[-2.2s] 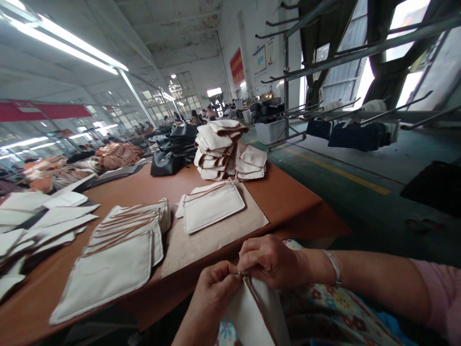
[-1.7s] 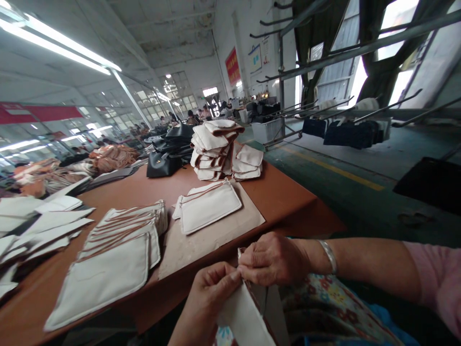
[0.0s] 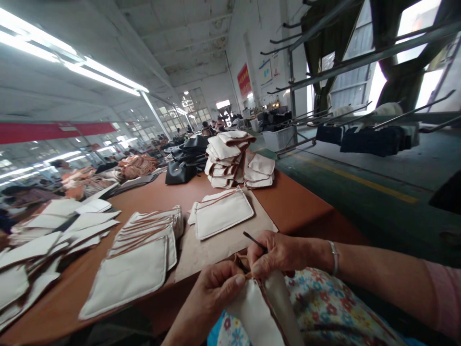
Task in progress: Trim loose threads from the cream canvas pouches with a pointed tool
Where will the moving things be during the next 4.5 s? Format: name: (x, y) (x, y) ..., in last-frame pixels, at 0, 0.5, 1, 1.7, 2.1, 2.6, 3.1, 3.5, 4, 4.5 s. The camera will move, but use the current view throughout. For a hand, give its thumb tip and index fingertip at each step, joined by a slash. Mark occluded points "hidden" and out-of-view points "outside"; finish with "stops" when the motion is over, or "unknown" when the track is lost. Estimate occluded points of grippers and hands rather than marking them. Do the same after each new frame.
cream canvas pouch with brown trim: (264, 310) (259, 315) outside (258, 321) (268, 317) (270, 311) (272, 310) (266, 305) (271, 311) (273, 306)
pointed metal tool with red handle: (259, 244) hidden hidden (258, 246) (260, 270) (275, 277) (269, 258) (266, 245) (268, 282) (262, 245)
left hand: (250, 276)/(243, 296) (249, 325)/(232, 333) (232, 331)/(222, 345) (260, 314)/(255, 302) (259, 294)/(253, 297) (260, 282)/(259, 290) (269, 283)/(263, 294) (264, 284)/(263, 293) (267, 284)/(263, 296) (265, 282)/(263, 289)

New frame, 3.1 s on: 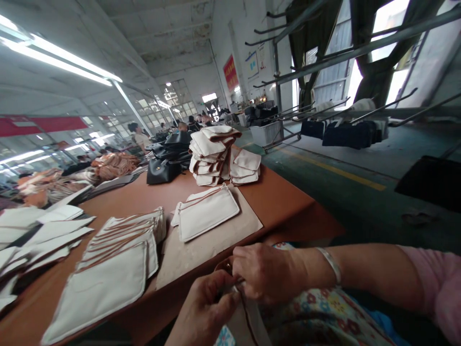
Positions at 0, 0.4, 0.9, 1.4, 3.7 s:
pointed metal tool with red handle: (245, 263) (242, 249) (244, 289) (239, 249) (251, 270)
left hand: (243, 291)/(239, 302) (238, 293)/(239, 301) (241, 293)/(239, 305) (239, 292)/(238, 298) (228, 278)/(235, 301)
right hand: (241, 284)/(240, 281) (244, 274)/(240, 273) (243, 290)/(241, 290) (247, 274)/(241, 277) (244, 291)/(245, 296)

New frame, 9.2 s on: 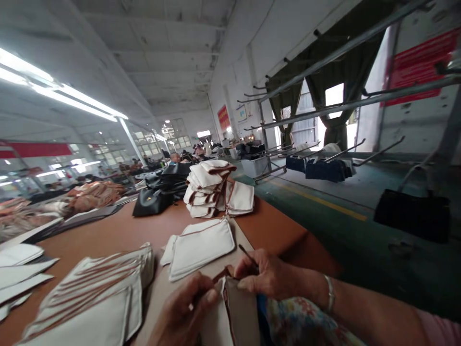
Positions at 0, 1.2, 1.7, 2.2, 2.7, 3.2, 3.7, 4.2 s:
cream canvas pouch with brown trim: (234, 313) outside (274, 337) (275, 332) (279, 334) (275, 333) (282, 341) outside
pointed metal tool with red handle: (251, 259) (275, 284) (266, 268) (266, 268) (270, 271) (268, 258) (279, 295) (276, 294)
left hand: (223, 297)/(218, 311) (258, 310)/(260, 326) (255, 287)/(254, 298) (262, 282)/(258, 299) (261, 293)/(264, 306) (263, 290)/(261, 304) (265, 297)/(265, 307) (289, 316)/(288, 328)
right hand: (240, 297)/(236, 288) (260, 294)/(263, 298) (258, 297)/(260, 292) (261, 289)/(262, 288) (268, 292)/(266, 292) (267, 268)/(268, 277) (285, 304)/(299, 318) (279, 298)/(291, 316)

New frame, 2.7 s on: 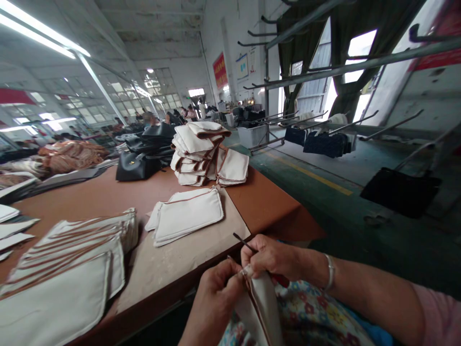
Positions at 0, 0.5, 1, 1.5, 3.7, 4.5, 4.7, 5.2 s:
cream canvas pouch with brown trim: (258, 308) (254, 308) (262, 316) (283, 335) (272, 328) (279, 345) outside outside
pointed metal tool with red handle: (256, 253) (257, 240) (264, 281) (260, 277) (261, 284) (291, 326) (291, 331) (279, 319)
left hand: (244, 275)/(245, 289) (247, 274)/(243, 286) (248, 279)/(246, 288) (272, 299)/(269, 310) (247, 283)/(250, 284) (258, 306)/(256, 332) (258, 308)/(255, 334) (251, 293)/(256, 292)
right hand: (252, 276)/(249, 275) (253, 254)/(253, 261) (270, 291)/(285, 308) (264, 280)/(275, 301) (265, 297)/(271, 312) (274, 316)/(287, 344) (271, 311)/(287, 341) (263, 312)/(269, 339)

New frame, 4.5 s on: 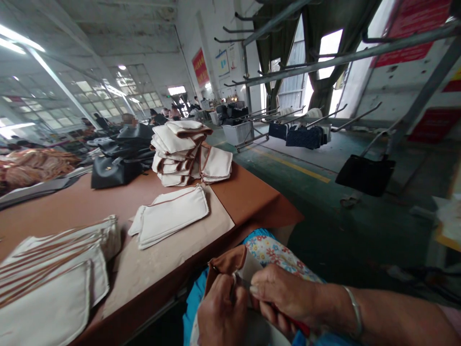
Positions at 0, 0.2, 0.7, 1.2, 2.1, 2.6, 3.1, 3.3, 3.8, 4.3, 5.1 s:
cream canvas pouch with brown trim: (254, 313) (255, 317) (248, 315) (246, 314) (253, 312) (255, 314) (255, 305) (255, 298) (233, 275) (225, 272) (215, 279)
pointed metal tool with red handle: (263, 295) (262, 300) (251, 291) (253, 289) (252, 284) (263, 298) (275, 226) (236, 235) (227, 222) (222, 222) (222, 235)
left hand: (237, 286)/(235, 307) (237, 287)/(233, 308) (228, 274)/(234, 273) (230, 278)/(236, 285) (238, 282)/(242, 287) (246, 302)/(251, 293) unknown
right hand: (248, 290)/(259, 310) (246, 287)/(260, 308) (238, 287)/(244, 309) (244, 288)/(253, 313) (247, 289)/(261, 307) (263, 286)/(274, 310) (264, 245)/(252, 233) (239, 264)/(221, 255) (223, 246)/(220, 240) (209, 242)/(217, 240) (212, 249)/(213, 254)

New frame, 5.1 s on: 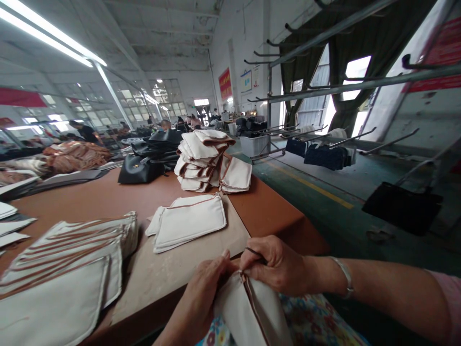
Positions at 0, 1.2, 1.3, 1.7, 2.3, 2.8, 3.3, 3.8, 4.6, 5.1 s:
cream canvas pouch with brown trim: (252, 310) (267, 318) (268, 320) (271, 320) (262, 310) (261, 302) (268, 311) (249, 321) (256, 327) (261, 313)
pointed metal tool with red handle: (259, 256) (264, 256) (266, 256) (269, 253) (273, 230) (279, 229) (270, 231) (279, 246) (253, 301) (256, 245)
right hand: (247, 271)/(248, 277) (256, 287)/(268, 285) (257, 286)/(268, 284) (259, 284)/(268, 282) (270, 240)/(259, 245) (277, 239)/(263, 235) (261, 263)/(258, 257) (276, 261)/(274, 255) (249, 298)/(251, 293) (252, 267)/(252, 269)

